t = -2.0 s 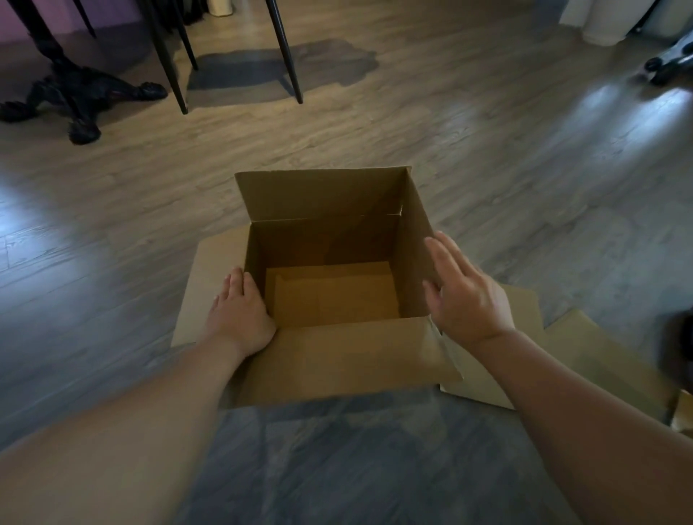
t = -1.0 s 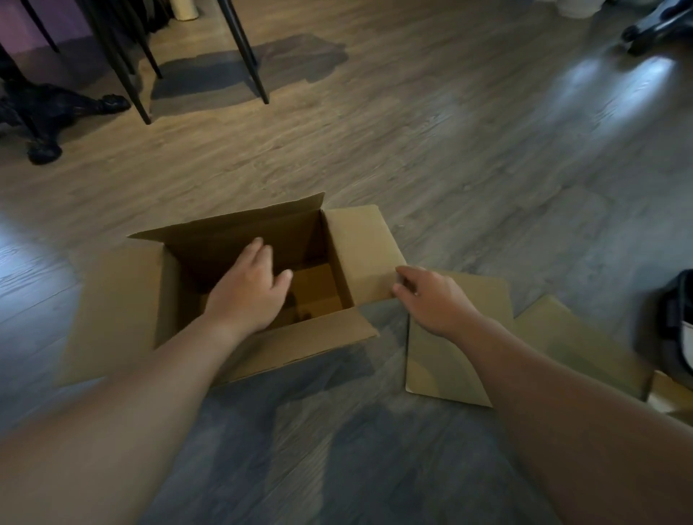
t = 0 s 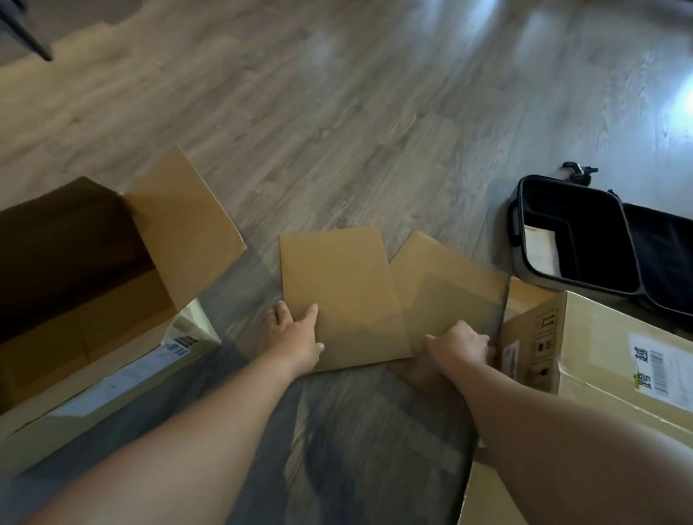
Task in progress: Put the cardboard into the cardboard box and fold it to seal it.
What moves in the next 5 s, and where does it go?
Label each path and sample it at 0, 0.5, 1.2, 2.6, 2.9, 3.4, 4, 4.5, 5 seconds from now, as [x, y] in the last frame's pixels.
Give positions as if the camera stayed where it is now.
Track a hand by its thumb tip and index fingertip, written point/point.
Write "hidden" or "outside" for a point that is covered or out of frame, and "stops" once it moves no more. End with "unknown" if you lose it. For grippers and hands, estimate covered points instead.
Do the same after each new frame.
flat cardboard sheet: [342, 297] [394, 327] [378, 336] [169, 229] [137, 278] [209, 284] [6, 383] [6, 377] outside
flat cardboard sheet: [449, 303] [449, 289] [387, 325] [132, 234] [80, 296] [162, 304] outside outside outside
left hand: [319, 340]/[313, 300] [339, 340]/[353, 299] [338, 331]/[319, 311] [69, 245]/[37, 257] [41, 285]/[2, 303] [129, 296]/[106, 310] outside outside outside
right hand: [429, 334]/[456, 334] [437, 333]/[456, 328] [432, 336]/[428, 321] [232, 201]/[252, 197] [212, 230]/[230, 234] [264, 233]/[279, 235] [79, 381]/[91, 376] [89, 316]/[115, 288] [97, 326]/[125, 275]

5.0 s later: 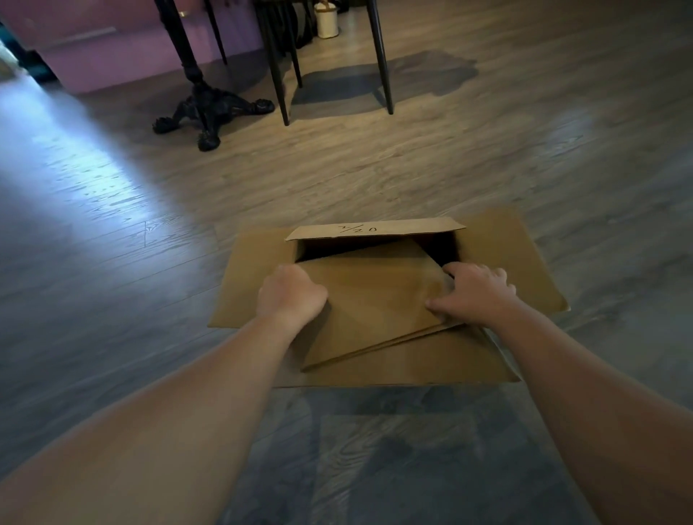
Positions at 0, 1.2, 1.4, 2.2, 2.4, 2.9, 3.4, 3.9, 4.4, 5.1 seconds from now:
cardboard box marked 2/20: [379, 308] [427, 320] [430, 319] [429, 315] [429, 316] [432, 302] [439, 302] [435, 308] [444, 303] [450, 298]
flat cardboard sheet: [374, 301] [428, 318] [428, 318] [428, 318] [428, 318] [428, 318] [428, 318] [428, 318] [428, 318] hidden
left hand: [309, 291]/[307, 300] [349, 293]/[338, 265] [351, 300]/[324, 265] [350, 311]/[332, 264] [354, 307]/[332, 263] [327, 282]/[298, 279] [330, 272]/[294, 262] [310, 280]/[279, 279] [356, 256]/[348, 240] [335, 288]/[353, 291]
right hand: [424, 303]/[442, 276] [498, 327]/[508, 326] [494, 311]/[496, 275] [479, 280]/[504, 228] [482, 273]/[496, 224] [500, 278]/[525, 246] [538, 252]/[571, 223] [475, 270]/[493, 266] [511, 322]/[499, 308] [526, 350]/[518, 329]

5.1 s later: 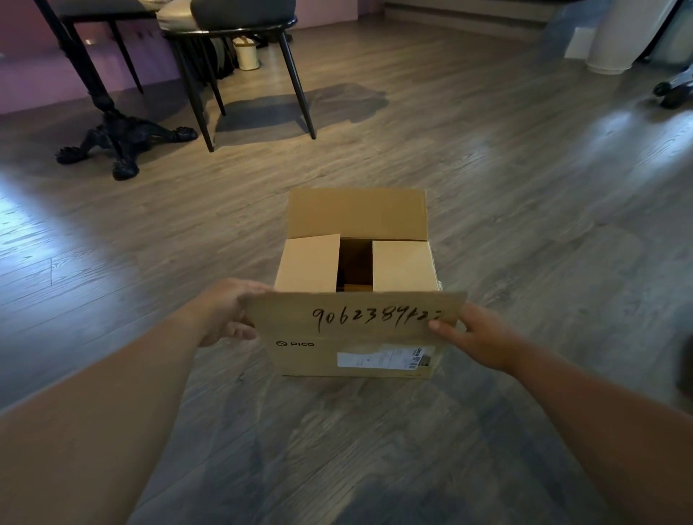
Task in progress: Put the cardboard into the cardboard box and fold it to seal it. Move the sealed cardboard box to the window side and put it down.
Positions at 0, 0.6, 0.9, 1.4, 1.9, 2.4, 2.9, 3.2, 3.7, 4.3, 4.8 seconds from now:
cardboard box marked 2/20: [356, 287] [360, 287] [401, 302] [406, 302] [400, 306] [362, 258] outside hidden hidden hidden outside
left hand: [262, 296]/[280, 297] [311, 296]/[298, 284] [343, 304]/[328, 274] [351, 290]/[336, 288] [347, 286]/[335, 262] [300, 245]/[286, 233] outside unknown
right hand: [427, 325]/[424, 311] [417, 295]/[435, 264] [445, 269]/[470, 248] [467, 269]/[495, 232] [456, 298]/[462, 283] [413, 239]/[423, 233] outside unknown

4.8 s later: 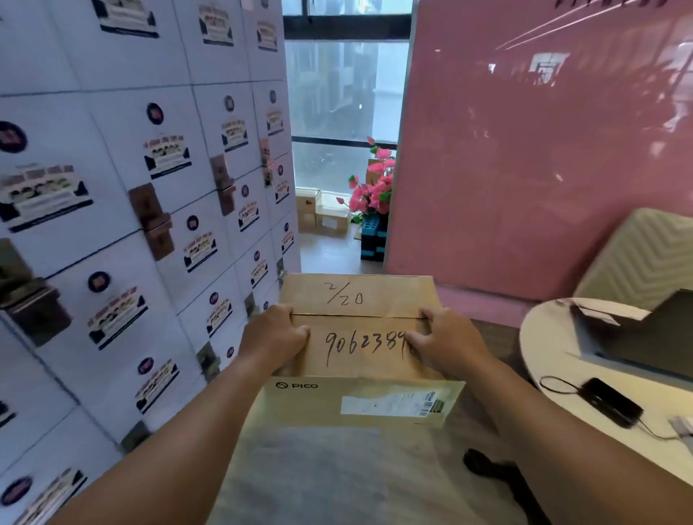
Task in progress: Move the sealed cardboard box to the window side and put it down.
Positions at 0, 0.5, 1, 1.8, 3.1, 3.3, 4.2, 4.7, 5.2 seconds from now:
cardboard box marked 2/20: [357, 344] [356, 239] [340, 197] [336, 164] [336, 181] [338, 191] [335, 204] stops
left hand: [310, 318]/[301, 317] [328, 217]/[322, 219] [320, 177]/[315, 179] [321, 150]/[318, 151] [325, 169]/[323, 168] [325, 179]/[324, 179] [322, 193]/[322, 193] [332, 167]/[329, 171] [350, 138]/[347, 146]
right hand: [402, 326]/[412, 310] [379, 220]/[386, 216] [355, 179]/[361, 177] [348, 150]/[349, 150] [342, 171]/[346, 171] [344, 181]/[348, 181] [342, 198]/[346, 196] [345, 171]/[350, 174] [355, 143]/[361, 148]

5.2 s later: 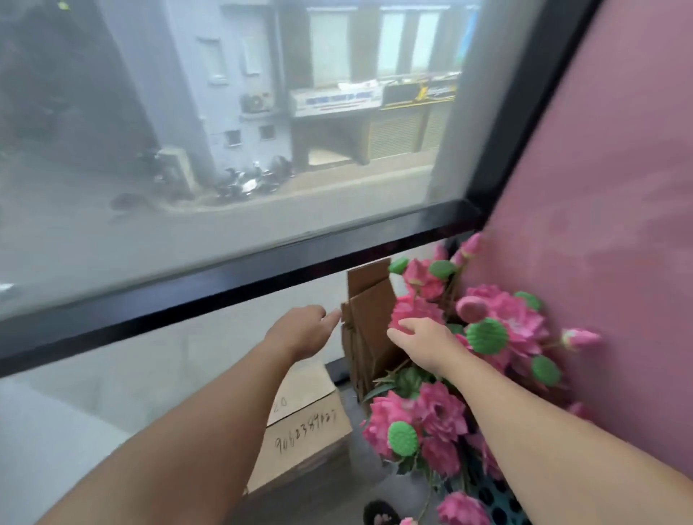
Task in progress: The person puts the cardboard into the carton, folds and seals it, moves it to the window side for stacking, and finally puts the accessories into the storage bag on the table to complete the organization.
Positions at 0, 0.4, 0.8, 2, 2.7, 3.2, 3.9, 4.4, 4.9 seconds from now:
left hand: [343, 309]/[330, 328] [533, 393]/[508, 388] outside unknown
right hand: [392, 331]/[403, 323] [628, 478]/[623, 479] outside unknown

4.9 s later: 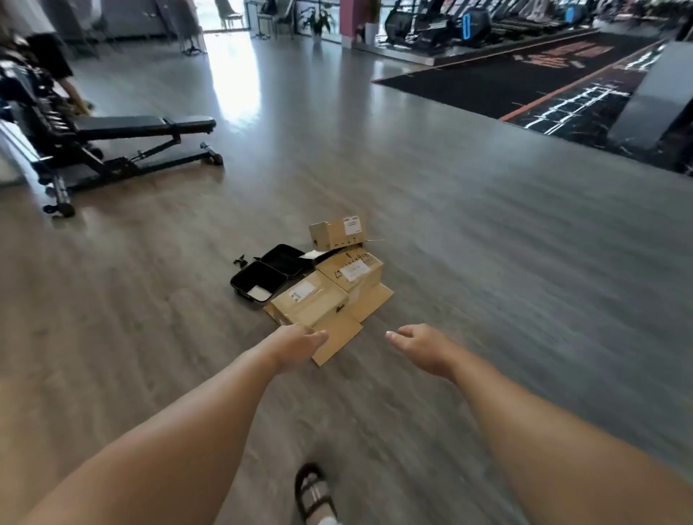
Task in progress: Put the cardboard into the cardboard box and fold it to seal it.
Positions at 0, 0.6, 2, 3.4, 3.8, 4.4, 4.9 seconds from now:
cardboard box with shipping label: [310, 302] [310, 302] [300, 319] [261, 327] [242, 319] [257, 342] [260, 344]
left hand: [327, 332]/[319, 344] [309, 244]/[306, 258] [283, 331]/[279, 332] [242, 342]/[244, 347] [253, 362]/[250, 355] [250, 382]/[253, 378] [269, 374]/[253, 370]
right hand: [384, 332]/[398, 332] [346, 234]/[352, 239] [316, 299]/[323, 296] [281, 295]/[278, 298] [288, 316]/[287, 312] [299, 324]/[295, 327] [292, 338]/[284, 319]

